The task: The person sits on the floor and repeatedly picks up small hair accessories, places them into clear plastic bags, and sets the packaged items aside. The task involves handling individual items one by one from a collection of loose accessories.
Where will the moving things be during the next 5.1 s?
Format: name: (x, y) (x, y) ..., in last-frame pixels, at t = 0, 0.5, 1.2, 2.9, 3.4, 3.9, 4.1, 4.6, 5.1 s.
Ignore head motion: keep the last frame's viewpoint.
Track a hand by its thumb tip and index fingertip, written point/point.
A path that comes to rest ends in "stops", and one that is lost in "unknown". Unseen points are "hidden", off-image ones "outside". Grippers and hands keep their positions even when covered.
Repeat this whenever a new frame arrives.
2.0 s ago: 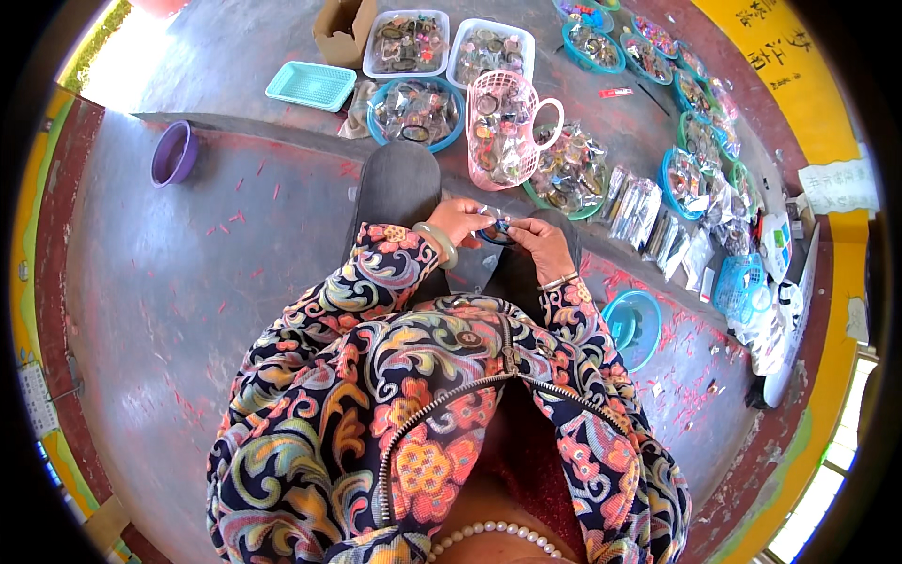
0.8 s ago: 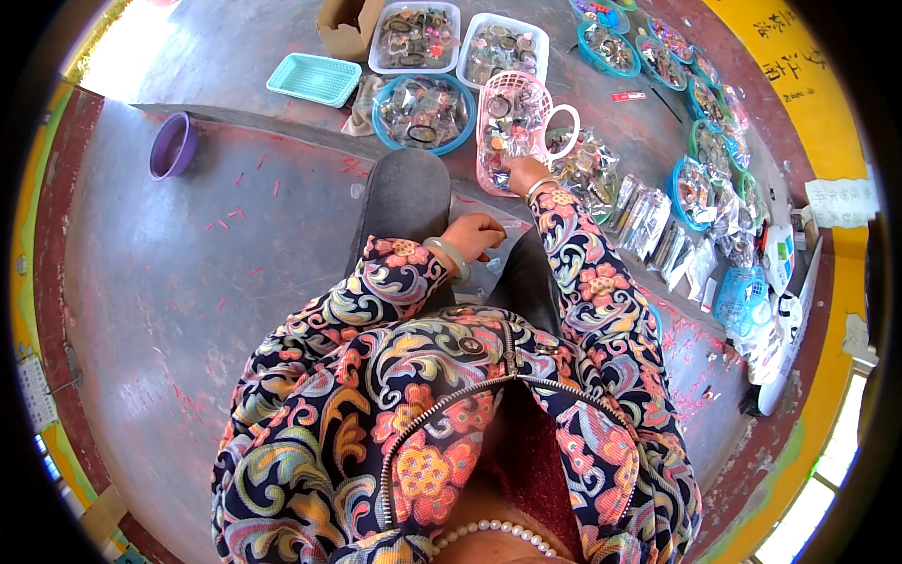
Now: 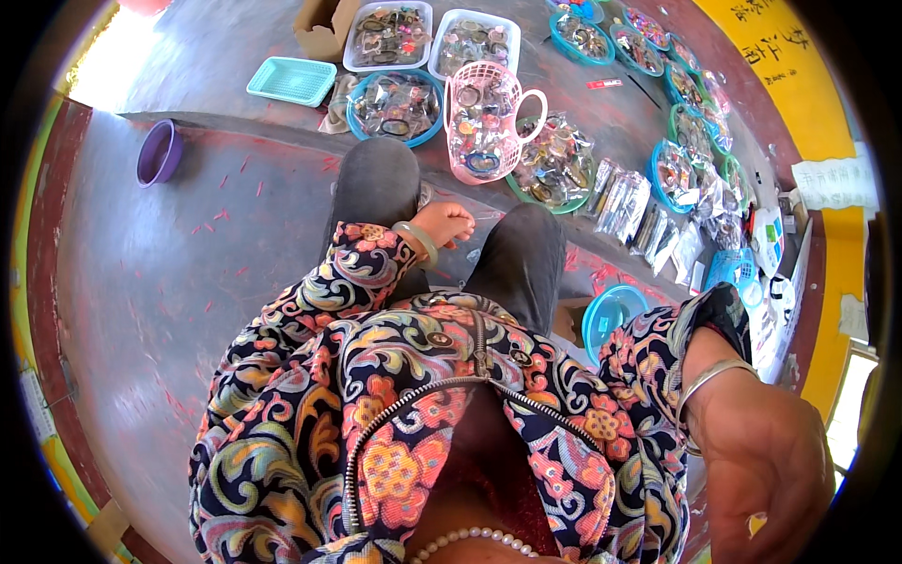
black beaded hair tie in clear bag: hidden hidden hidden (478, 212) (478, 222) (476, 223) (475, 222) (475, 226) (475, 241)
left hand: (470, 221)/(471, 226) (471, 225)/(472, 229) (475, 232)/(477, 236) (470, 201)/(472, 201) (472, 203)/(473, 207) (471, 204)/(473, 210) (471, 206)/(473, 208) (470, 207)/(474, 209) (475, 215)/(473, 220)

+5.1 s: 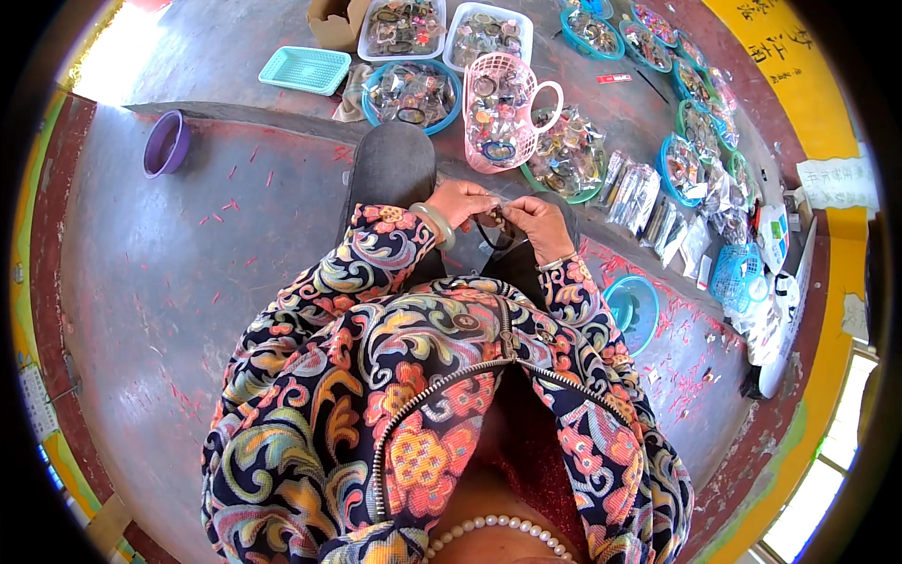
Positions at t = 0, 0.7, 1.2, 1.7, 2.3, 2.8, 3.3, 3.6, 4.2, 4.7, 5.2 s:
black beaded hair tie in clear bag: (495, 227) (492, 210) (503, 203) (500, 203) (491, 208) (521, 166) (503, 104) (503, 96) (520, 101) stops
left hand: (495, 200)/(492, 206) (483, 177)/(487, 190) (490, 181)/(493, 193) (490, 193)/(495, 198) (494, 201)/(494, 204) (491, 197)/(494, 201) (497, 205)/(500, 215) (498, 207)/(501, 216) stops
right hand: (507, 212)/(505, 210) (516, 204)/(516, 209) (523, 200)/(519, 201) (519, 198)/(516, 197) (508, 208)/(505, 208) (537, 168)/(534, 170) (535, 110)/(535, 109) (495, 130)/(496, 114) (510, 126)/(506, 108) (611, 205)/(608, 201) (580, 188)/(575, 193)

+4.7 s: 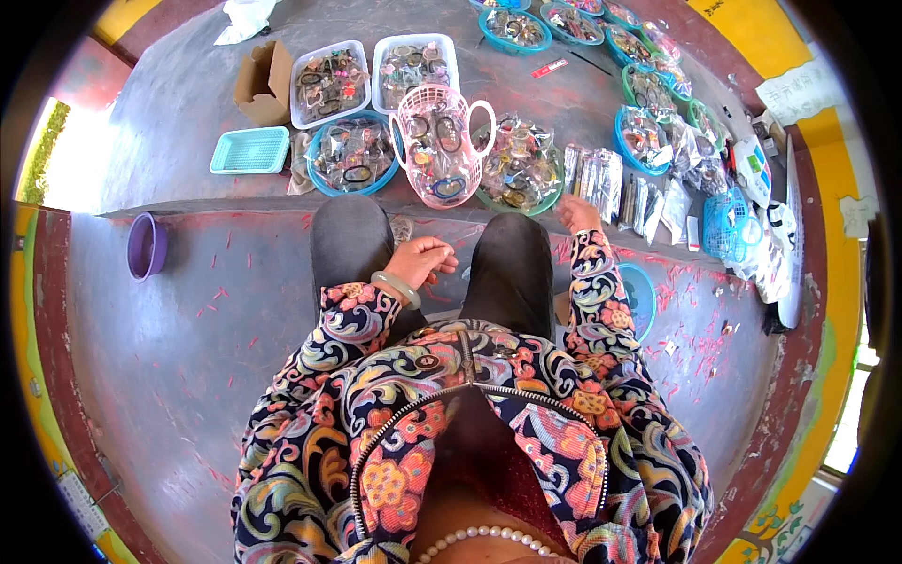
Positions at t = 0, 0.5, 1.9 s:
small hair accessory in clear bag: hidden (511, 195) (447, 237)
left hand: (446, 251)/(451, 253) (445, 250)/(448, 254) (434, 229)/(451, 234)
right hand: (565, 200)/(563, 195) (532, 191)/(529, 197) (490, 268)/(476, 264)

